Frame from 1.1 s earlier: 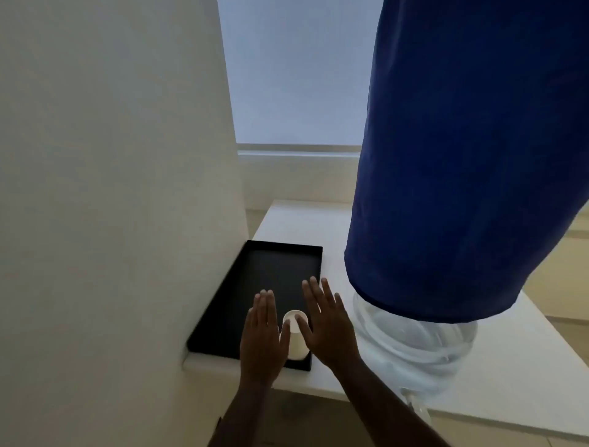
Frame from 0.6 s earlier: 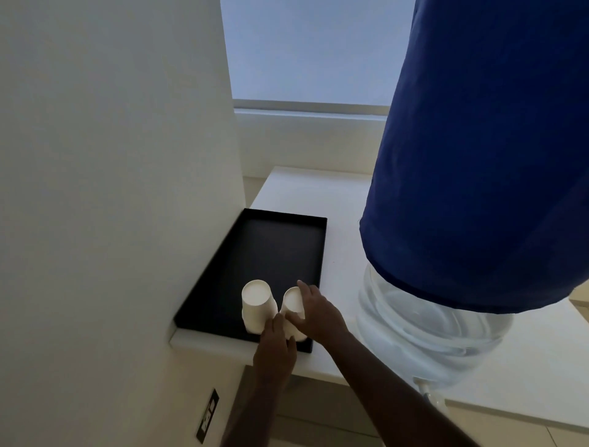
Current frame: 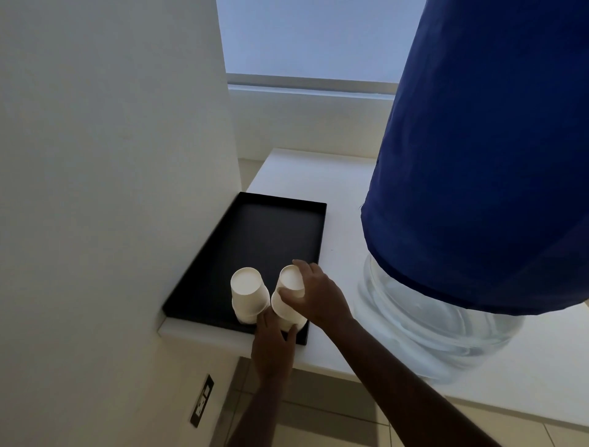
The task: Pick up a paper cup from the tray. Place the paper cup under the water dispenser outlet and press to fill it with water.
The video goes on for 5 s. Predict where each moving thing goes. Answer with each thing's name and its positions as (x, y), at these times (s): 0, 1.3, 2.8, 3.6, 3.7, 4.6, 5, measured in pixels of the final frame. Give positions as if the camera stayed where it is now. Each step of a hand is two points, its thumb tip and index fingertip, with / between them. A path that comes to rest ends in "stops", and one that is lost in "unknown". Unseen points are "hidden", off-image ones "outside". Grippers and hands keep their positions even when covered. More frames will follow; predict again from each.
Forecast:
white paper cup: (290, 289) outside (438, 426) (431, 425) stops
white dispenser tap lever: (437, 402) (437, 402) (434, 391) stops
left hand: (296, 325)/(273, 306) (439, 414)/(434, 386) (433, 379)/(430, 379) (432, 379)/(430, 380) (433, 378)/(430, 378) (430, 378)/(432, 377) (427, 379)/(430, 381)
right hand: (277, 286)/(294, 256) outside/(432, 446) (410, 433)/(439, 411) (407, 433)/(432, 406) stops

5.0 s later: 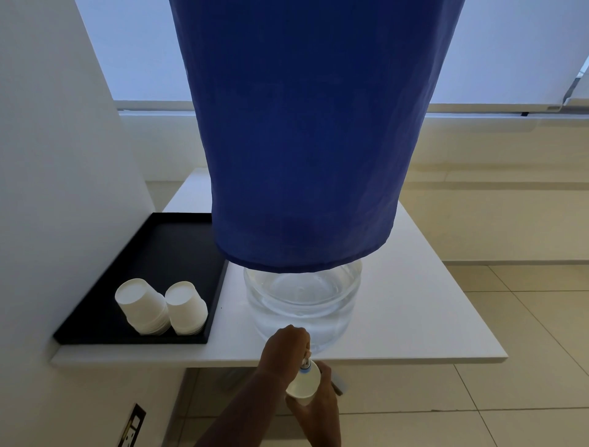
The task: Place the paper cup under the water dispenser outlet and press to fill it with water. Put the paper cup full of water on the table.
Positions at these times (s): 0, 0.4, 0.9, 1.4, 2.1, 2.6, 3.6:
white paper cup: (304, 383) (304, 384) (303, 385) (298, 373) (368, 397) (401, 335) (396, 330)
white dispenser tap lever: (306, 353) (307, 353) (306, 354) (305, 361) (307, 365) (304, 369) (304, 369)
left hand: (295, 345)/(300, 347) (296, 344)/(300, 347) (304, 343)/(302, 344) outside/(301, 412) (321, 378)/(316, 391) (367, 415)/(366, 376) (388, 412)/(365, 362)
right hand: (286, 396)/(305, 366) (284, 395)/(304, 366) (285, 394)/(305, 368) (288, 383)/(302, 364) (351, 415)/(375, 380) (380, 345)/(410, 321) (390, 352)/(416, 319)

